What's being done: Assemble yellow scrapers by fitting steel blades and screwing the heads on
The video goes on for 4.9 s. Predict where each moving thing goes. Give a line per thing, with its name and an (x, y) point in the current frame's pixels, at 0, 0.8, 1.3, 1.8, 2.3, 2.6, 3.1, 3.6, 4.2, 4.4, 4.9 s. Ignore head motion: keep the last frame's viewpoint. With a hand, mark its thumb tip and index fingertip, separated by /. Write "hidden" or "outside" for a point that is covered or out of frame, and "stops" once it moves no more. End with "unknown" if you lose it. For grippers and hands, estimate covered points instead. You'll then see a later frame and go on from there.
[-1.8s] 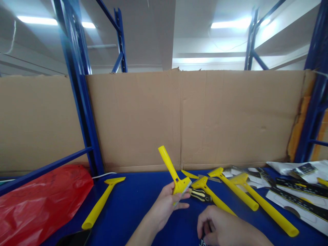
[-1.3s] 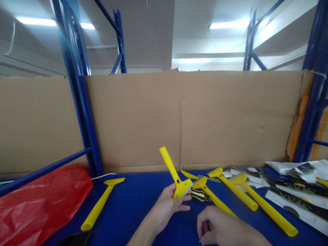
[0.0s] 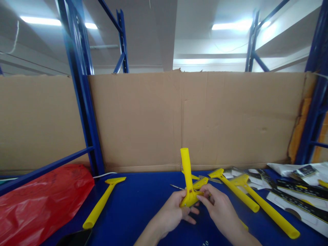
yellow scraper: (188, 178) (171, 171) (162, 169) (159, 169) (159, 169) (161, 169) (164, 169) stops
black and cream screwdriver: (177, 187) (177, 187) (195, 194) (199, 188) (196, 188) (196, 188) (195, 189) (195, 191) (195, 193) stops
left hand: (196, 213)/(199, 197) (187, 190)/(185, 184) (175, 186)/(175, 180) (170, 186)/(171, 181) (169, 186)/(170, 181) (170, 188)/(172, 182) (172, 189)/(173, 182) (172, 189)/(174, 182) (175, 187)/(173, 181) stops
right hand: (199, 194)/(199, 195) (207, 189)/(204, 187) (205, 201)/(199, 191) (206, 191)/(202, 188) (205, 192)/(198, 186) (204, 191)/(198, 186) (205, 194)/(196, 188) (204, 195)/(199, 183) (203, 197)/(199, 190) (203, 192)/(200, 190) (205, 190)/(202, 185)

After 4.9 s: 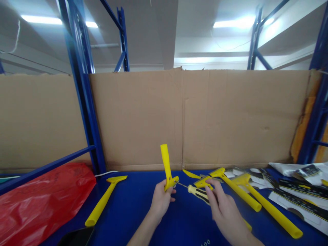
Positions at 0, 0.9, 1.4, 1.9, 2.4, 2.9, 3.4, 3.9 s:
right hand: (207, 189)/(203, 184) (203, 196)/(198, 186) (202, 197)/(200, 195) (202, 199)/(198, 196) (203, 195)/(203, 185) (203, 194)/(201, 183) (203, 199)/(200, 185) (206, 190)/(203, 182)

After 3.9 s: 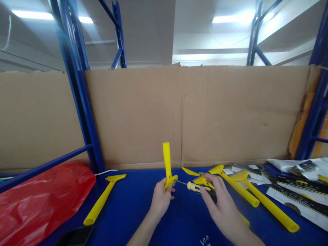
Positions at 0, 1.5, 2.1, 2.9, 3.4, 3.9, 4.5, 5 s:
yellow scraper: (168, 167) (169, 167) (165, 166) (167, 165) (165, 163) (156, 161) (166, 162) (188, 163)
black and cream screwdriver: (196, 188) (195, 193) (192, 195) (196, 189) (195, 186) (195, 184) (187, 204) (187, 208)
left hand: (175, 185)/(175, 179) (171, 185)/(174, 178) (170, 182)/(171, 176) (172, 181)/(172, 176) (171, 177)/(171, 172) (164, 174)/(163, 170) (173, 178)/(173, 176) (184, 184)/(186, 184)
right hand: (204, 187)/(202, 180) (197, 195)/(195, 195) (196, 203)/(198, 189) (201, 186)/(199, 190) (202, 183)/(199, 187) (202, 183)/(198, 186) (195, 210)/(188, 204) (207, 187)/(200, 172)

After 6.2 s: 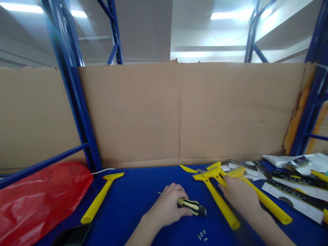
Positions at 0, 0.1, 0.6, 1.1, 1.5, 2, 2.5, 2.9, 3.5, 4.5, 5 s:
yellow scraper: (223, 183) (224, 183) (248, 199) stops
black and cream screwdriver: (184, 203) (183, 197) (179, 193) (177, 208) stops
yellow scraper: (100, 196) (100, 196) (100, 196) (100, 196) (100, 197) (114, 191) (150, 170) (159, 174) (162, 184) (165, 188) (165, 188)
yellow scraper: (218, 200) (218, 200) (212, 194) (240, 201) (241, 202) (248, 209) stops
steel scraper blade: (202, 171) (202, 171) (202, 171) (202, 171) (202, 171) (202, 171) (202, 173) (201, 177) (208, 189) (203, 196) (198, 197)
left hand: (193, 214)/(189, 205) (191, 203)/(187, 201) (187, 195)/(182, 195) (176, 180)/(172, 186) (129, 178)/(124, 179) (128, 184)/(126, 179) (150, 171)/(154, 163) (170, 167)/(161, 168) (169, 165)/(169, 169) (173, 169)/(176, 171) (175, 169)/(176, 171)
right hand: (224, 182)/(226, 184) (225, 183)/(225, 182) (206, 188)/(201, 181) (217, 183)/(219, 184) (212, 178)/(212, 178) (206, 181)/(203, 179) (206, 174)/(199, 173) (207, 177)/(199, 175) (210, 189)/(206, 189) (212, 172)/(206, 169) (206, 198)/(199, 197)

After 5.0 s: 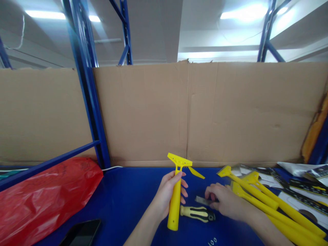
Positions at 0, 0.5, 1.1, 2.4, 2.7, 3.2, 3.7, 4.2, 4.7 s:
yellow scraper: (176, 190) (176, 191) (178, 192) (180, 194) (180, 194) (181, 195) (185, 199) (196, 206) (197, 209)
steel scraper blade: (206, 202) (208, 184) (207, 176) (218, 158) (207, 175) (215, 168) (205, 170) (200, 179) (196, 181)
left hand: (183, 170)/(185, 173) (182, 171)/(182, 170) (184, 172)/(183, 171) (185, 174)/(186, 173) (186, 175)/(187, 174) (187, 176)/(187, 175) (195, 182)/(195, 182) (206, 198)/(205, 195) (194, 175)/(196, 184)
right hand: (215, 203)/(207, 201) (202, 176)/(202, 182) (208, 172)/(204, 172) (214, 174)/(218, 154) (212, 174)/(204, 167) (210, 170)/(206, 170) (206, 169)/(204, 176) (200, 174)/(197, 179) (195, 179)/(195, 183)

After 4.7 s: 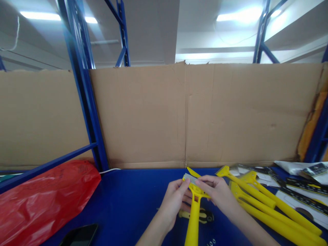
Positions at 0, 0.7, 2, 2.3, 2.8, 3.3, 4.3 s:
yellow scraper: (195, 210) (199, 211) (212, 190) (211, 190) (211, 189) (210, 192) (208, 193)
steel scraper blade: (195, 182) (191, 181) (199, 160) (197, 160) (196, 160) (195, 162) (193, 162)
yellow scraper head plate: (194, 173) (194, 173) (194, 173) (197, 173) (198, 183) (188, 180) (166, 174)
left hand: (192, 176)/(194, 185) (188, 177)/(190, 183) (186, 181)/(189, 181) (190, 181)/(195, 171) (190, 183)/(189, 183) (174, 191)/(174, 192) (160, 174)/(166, 169)
right hand: (193, 180)/(193, 184) (195, 177)/(196, 183) (204, 171)/(205, 179) (203, 171)/(205, 178) (202, 171)/(204, 179) (200, 173)/(204, 182) (199, 174)/(202, 182)

